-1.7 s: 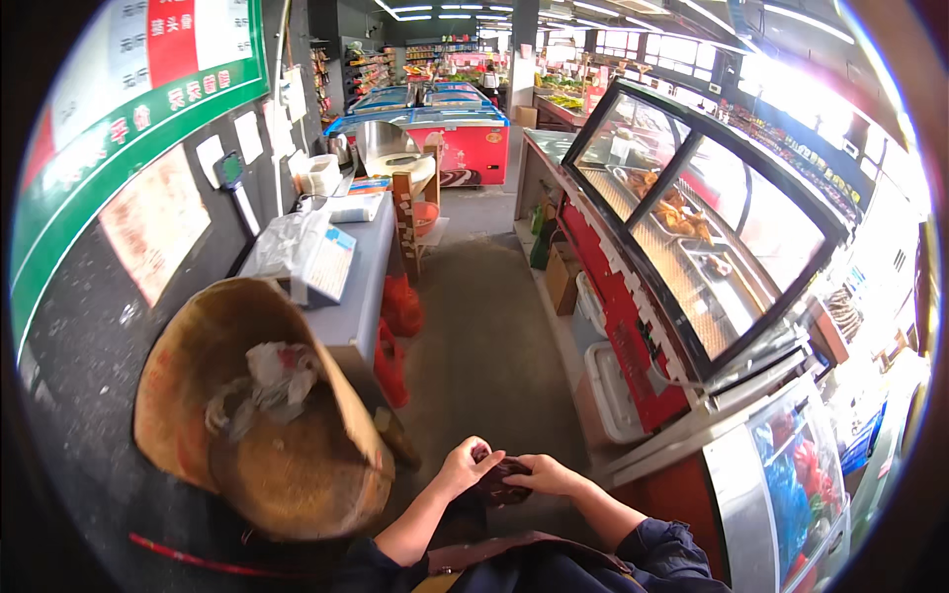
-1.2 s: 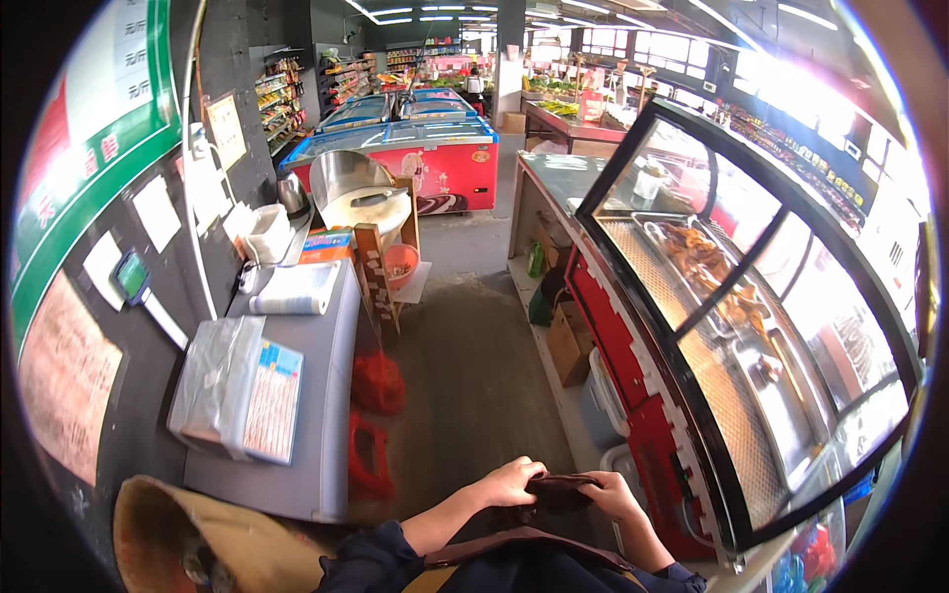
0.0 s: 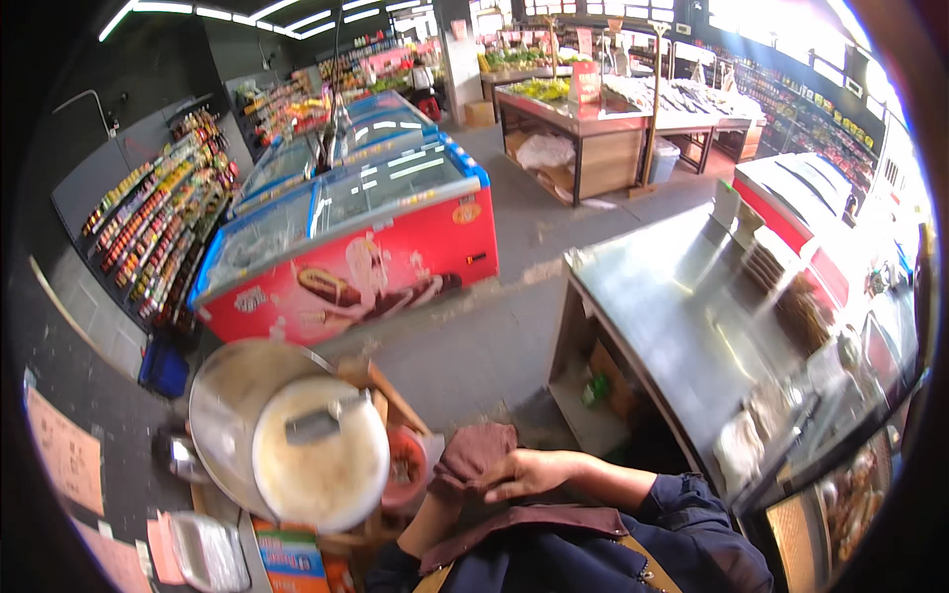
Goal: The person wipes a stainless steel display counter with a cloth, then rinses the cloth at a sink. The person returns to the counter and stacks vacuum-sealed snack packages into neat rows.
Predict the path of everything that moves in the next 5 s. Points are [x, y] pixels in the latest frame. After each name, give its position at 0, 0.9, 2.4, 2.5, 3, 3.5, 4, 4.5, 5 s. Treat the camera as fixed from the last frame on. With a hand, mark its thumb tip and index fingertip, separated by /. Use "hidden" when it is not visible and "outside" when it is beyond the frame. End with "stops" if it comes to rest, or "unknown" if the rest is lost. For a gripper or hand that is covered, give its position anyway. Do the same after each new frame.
brown cloth: [474, 455] [486, 178] [508, 106] [505, 101] [486, 90] [486, 87] [486, 82] [496, 82] [508, 88]
left hand: [506, 447]/[506, 442] [499, 167]/[505, 166] [511, 107]/[514, 109] [507, 101]/[510, 103] [486, 88]/[487, 87] stops
right hand: [491, 503]/[475, 493] [500, 174]/[498, 179] [514, 102]/[508, 103] [509, 98]/[504, 99] [489, 89]/[487, 93] [492, 86]/[491, 89] [489, 80]/[489, 83] [501, 81]/[502, 82] [504, 88]/[507, 88]

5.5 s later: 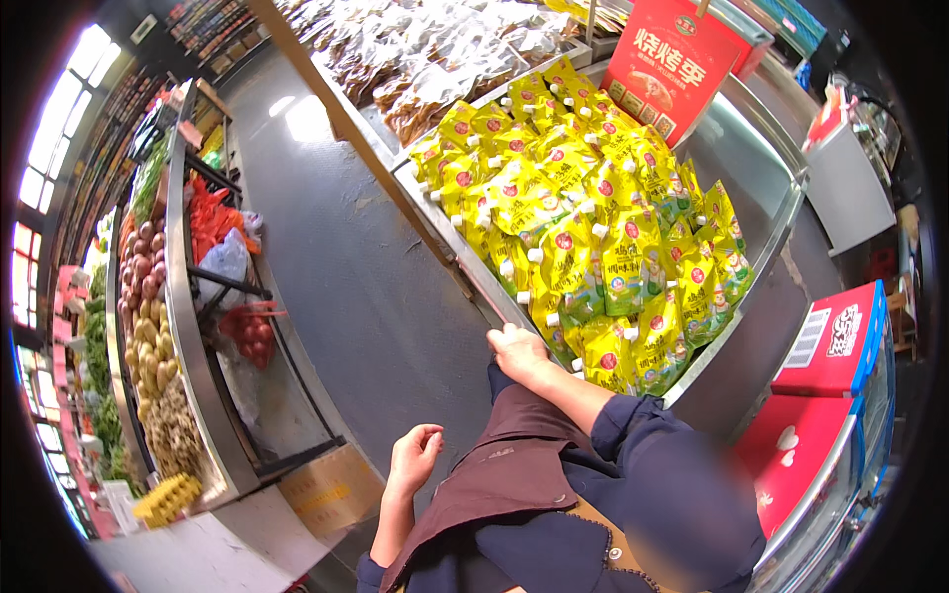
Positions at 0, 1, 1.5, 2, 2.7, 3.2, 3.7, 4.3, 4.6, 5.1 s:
brown cloth: hidden hidden [331, 225] [301, 147] [313, 107] [358, 111] [437, 103] [417, 121] [405, 127] [425, 118]
clear vacuum-sealed snack pack: hidden hidden [421, 113] [421, 113] [421, 113] [421, 113] [423, 128] [417, 127] [423, 132] [425, 126]
left hand: [439, 435]/[440, 429] [331, 285]/[335, 283] [277, 244]/[277, 256] [286, 156]/[286, 157] [309, 109]/[320, 109] [340, 98]/[358, 94] [432, 124]/[432, 130] [429, 127]/[424, 133] [428, 129]/[425, 135] [437, 128]/[436, 134]
right hand: [500, 350]/[495, 342] [446, 233]/[445, 230] [331, 214]/[338, 209] [298, 137]/[307, 140] [312, 102]/[330, 96] [370, 105]/[388, 104] [427, 113]/[446, 94] [425, 126]/[437, 112] [380, 133]/[384, 127] [404, 128]/[413, 114]

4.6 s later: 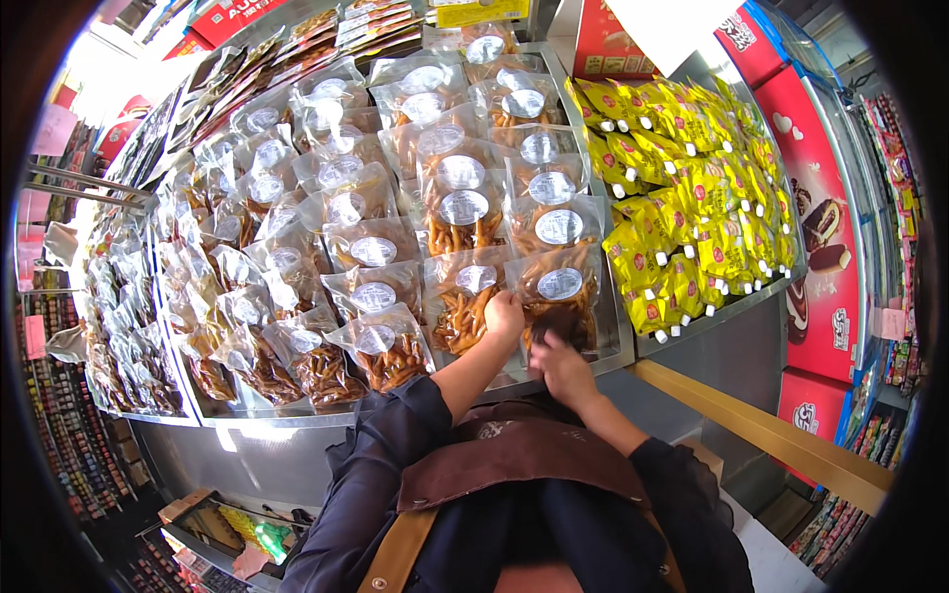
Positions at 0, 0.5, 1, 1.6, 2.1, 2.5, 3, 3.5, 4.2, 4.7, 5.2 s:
brown cloth: [555, 328] [573, 298] [477, 297] [496, 356] [462, 353] [442, 338] [437, 317] [450, 326] [439, 319] [435, 323] [394, 338]
clear vacuum-sealed snack pack: [385, 354] [385, 354] [385, 354] [391, 357] [404, 349] [408, 348] [416, 345] [423, 344] [423, 344] [412, 351] [411, 358]
left hand: [519, 294]/[519, 301] [537, 283]/[543, 288] [472, 341]/[470, 327] [375, 353]/[349, 347] [373, 329]/[370, 331] [372, 313]/[337, 277] [375, 319]/[341, 286] [365, 256]/[343, 256] [299, 251]/[300, 247] [377, 335]/[365, 317] [421, 360]/[409, 308]
right hand: [551, 363]/[537, 356] [572, 330]/[554, 311] [500, 302]/[488, 278] [485, 332]/[486, 331] [437, 330]/[441, 328] [427, 301]/[431, 300] [427, 286]/[430, 291] [437, 289]/[438, 290] [437, 280]/[438, 284] [436, 287]/[443, 289] [388, 316]/[391, 309]

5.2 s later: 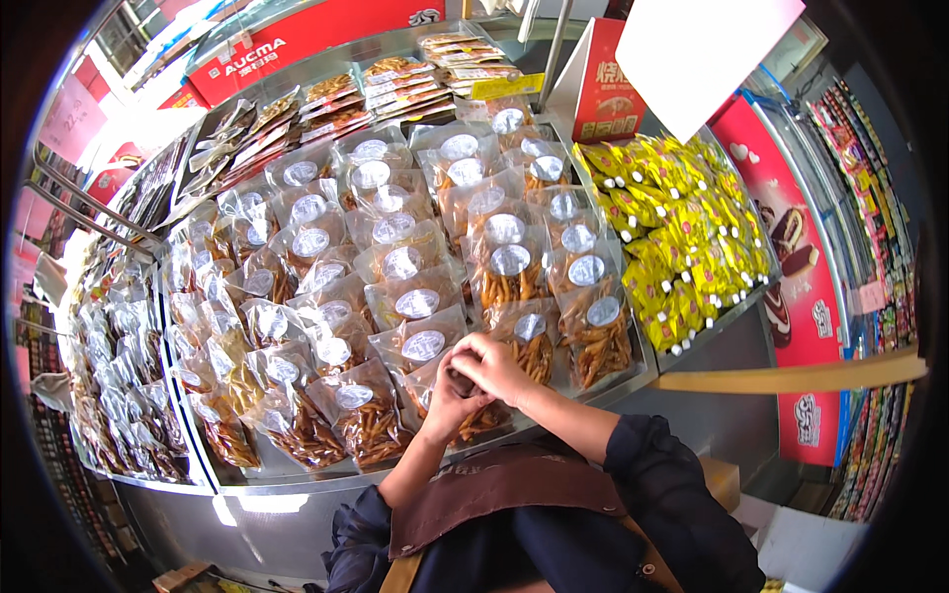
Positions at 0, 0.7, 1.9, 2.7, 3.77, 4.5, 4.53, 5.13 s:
brown cloth: [461, 380] [437, 402] [440, 397] stops
left hand: [490, 396]/[469, 353] [458, 408]/[438, 385] [457, 400]/[442, 384] stops
right hand: [457, 358]/[457, 353] [536, 134]/[540, 125] [540, 129]/[548, 125] [535, 117]/[535, 116] [553, 185]/[556, 175] [557, 172]/[555, 169] [558, 173]/[556, 169] [579, 209]/[583, 206]

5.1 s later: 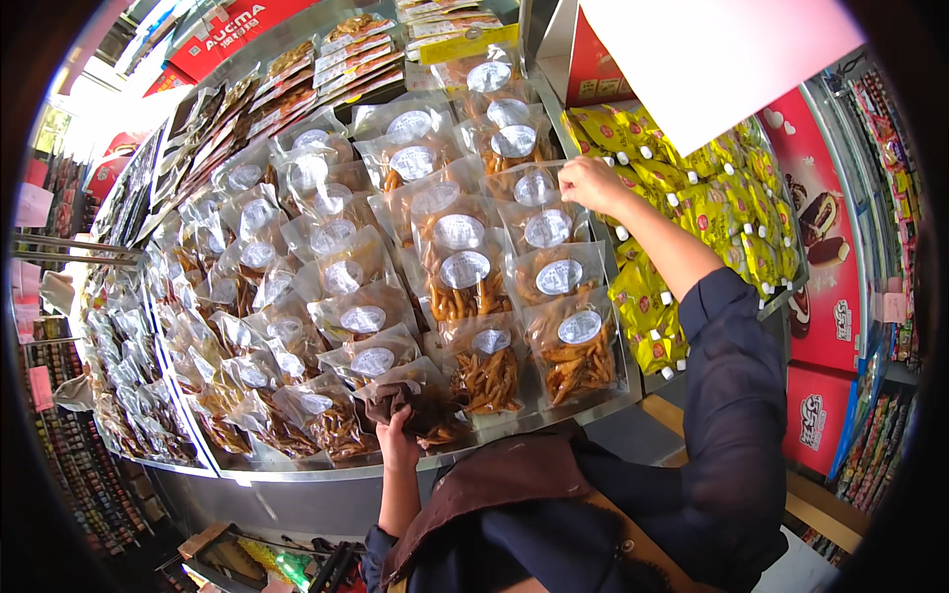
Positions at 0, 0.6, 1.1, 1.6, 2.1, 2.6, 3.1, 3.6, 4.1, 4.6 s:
brown cloth: [391, 405] [393, 408] [397, 415] [461, 420] [474, 385] [472, 380] stops
clear vacuum-sealed snack pack: [466, 283] [466, 283] [466, 283] [466, 283] [477, 327] [444, 289] [444, 289] [444, 289] [444, 289] [460, 273]
clear vacuum-sealed snack pack: [458, 234] [458, 234] [458, 234] [458, 234] [458, 234] [454, 239] [438, 237] stops
left hand: [406, 410]/[396, 390] [407, 412]/[396, 391] [414, 422]/[403, 399] [466, 431]/[471, 413] [484, 395]/[483, 373] [483, 384]/[481, 363] [485, 380]/[481, 360] [485, 381]/[480, 360] [486, 375]/[484, 359] [490, 375]/[490, 362]
right hand: [565, 195]/[570, 192] [575, 233]/[579, 227] [580, 292]/[580, 290] [529, 297]/[532, 296] [481, 298]/[482, 286] [425, 267]/[427, 264] [432, 203]/[435, 199] [432, 247]/[433, 236] [435, 180]/[439, 173] [456, 296]/[465, 291]

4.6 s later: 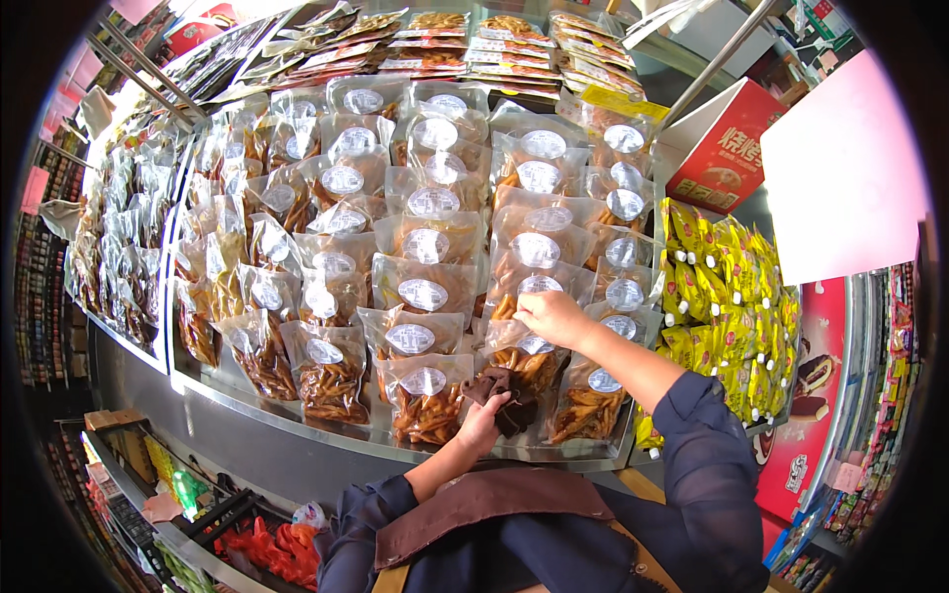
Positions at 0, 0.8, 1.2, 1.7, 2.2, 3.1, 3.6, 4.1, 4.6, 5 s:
brown cloth: [491, 393] [490, 398] [489, 398] [488, 396] [489, 397] [495, 393] [397, 399] [388, 376] [345, 393] [311, 385]
left hand: [506, 397]/[508, 385] [505, 402]/[507, 393] [502, 403]/[505, 392] [503, 404]/[507, 395] [499, 403]/[503, 392] [507, 398]/[511, 387] [401, 407]/[414, 396] [394, 382]/[401, 370] [350, 400]/[359, 379] [313, 393]/[316, 379]
right hand: [519, 312]/[527, 312] [564, 141]/[563, 137] [558, 117]/[556, 104] [560, 128]/[565, 133] [558, 125]/[554, 129] [512, 308]/[516, 261] [484, 400]/[502, 386] [454, 398]/[468, 403] [463, 406]/[476, 407] [362, 401]/[389, 371]

